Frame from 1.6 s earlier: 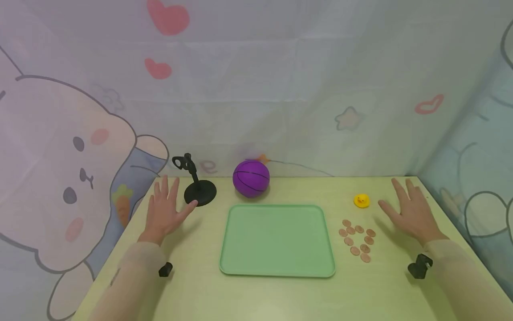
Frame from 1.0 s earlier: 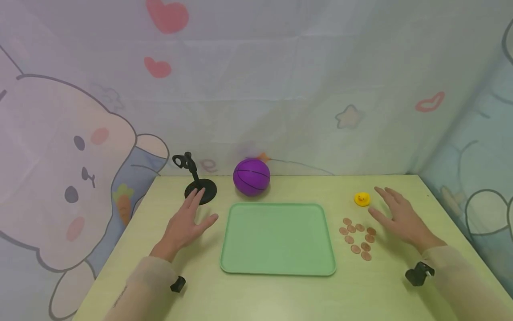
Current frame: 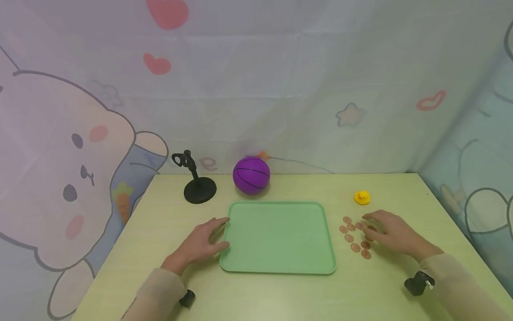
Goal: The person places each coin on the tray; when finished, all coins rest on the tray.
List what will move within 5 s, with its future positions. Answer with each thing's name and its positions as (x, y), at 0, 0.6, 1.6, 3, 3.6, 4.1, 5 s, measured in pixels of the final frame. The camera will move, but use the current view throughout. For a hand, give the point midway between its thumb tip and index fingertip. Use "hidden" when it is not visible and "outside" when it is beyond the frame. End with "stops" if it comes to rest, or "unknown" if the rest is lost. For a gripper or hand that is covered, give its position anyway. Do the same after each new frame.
right hand: (355, 220) (361, 226) (359, 227) (362, 229) (362, 228) (362, 227) (354, 223)

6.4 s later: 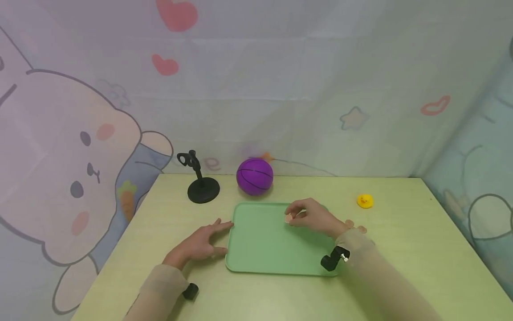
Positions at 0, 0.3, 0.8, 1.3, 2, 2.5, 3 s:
copper coin: (289, 218) (276, 220) (263, 222) (258, 221) stops
right hand: (284, 215) (272, 216) (258, 217) (255, 217) (254, 215) (265, 217) (287, 219)

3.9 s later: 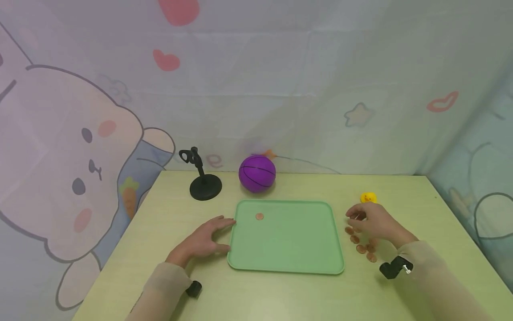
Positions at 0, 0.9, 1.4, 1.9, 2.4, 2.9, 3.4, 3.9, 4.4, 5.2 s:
copper coin: hidden (365, 226) (365, 226) (365, 226) (365, 226) (365, 226) (363, 225) (362, 221) (346, 211) (310, 211)
right hand: (339, 216) (354, 223) (355, 223) (356, 224) (355, 224) (355, 223) (355, 222) (354, 218) (337, 207) (303, 208)

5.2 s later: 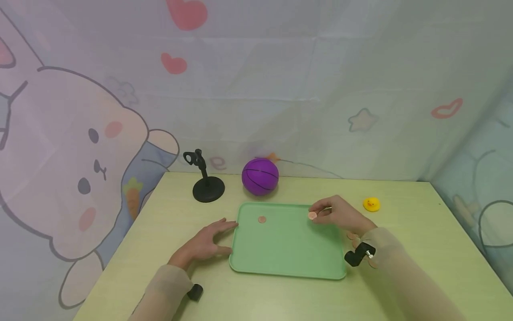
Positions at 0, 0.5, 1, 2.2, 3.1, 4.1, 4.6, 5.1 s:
copper coin: (313, 215) (295, 217) (282, 221) (277, 220) stops
right hand: (306, 212) (290, 215) (277, 218) (272, 216) (282, 219) (327, 212) (346, 221) (350, 229)

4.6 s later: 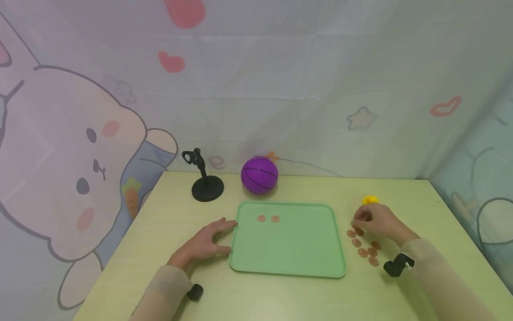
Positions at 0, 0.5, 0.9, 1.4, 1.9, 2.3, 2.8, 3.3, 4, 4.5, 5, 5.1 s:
copper coin: (359, 232) (359, 232) (359, 231) (360, 230) (360, 230) (362, 230) (362, 228) (360, 227) (354, 224) (332, 219) (311, 217) (308, 218)
right hand: (345, 219) (349, 228) (350, 227) (350, 228) (351, 229) (351, 228) (350, 226) (349, 224) (345, 220) (324, 215) (304, 213) (302, 214)

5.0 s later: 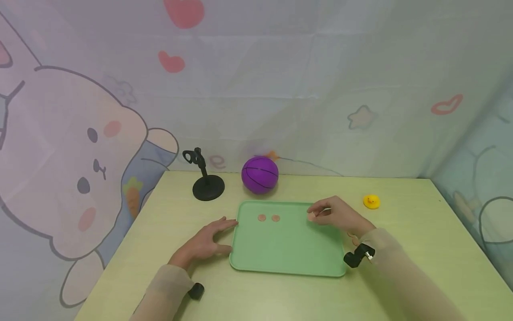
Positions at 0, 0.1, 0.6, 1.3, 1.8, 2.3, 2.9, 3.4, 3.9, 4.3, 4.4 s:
copper coin: (312, 217) (309, 217) (295, 219) (289, 219) stops
right hand: (305, 212) (302, 213) (289, 215) (285, 215) (284, 214) (284, 213) (303, 213) (328, 211) (341, 213) (343, 218) (343, 218)

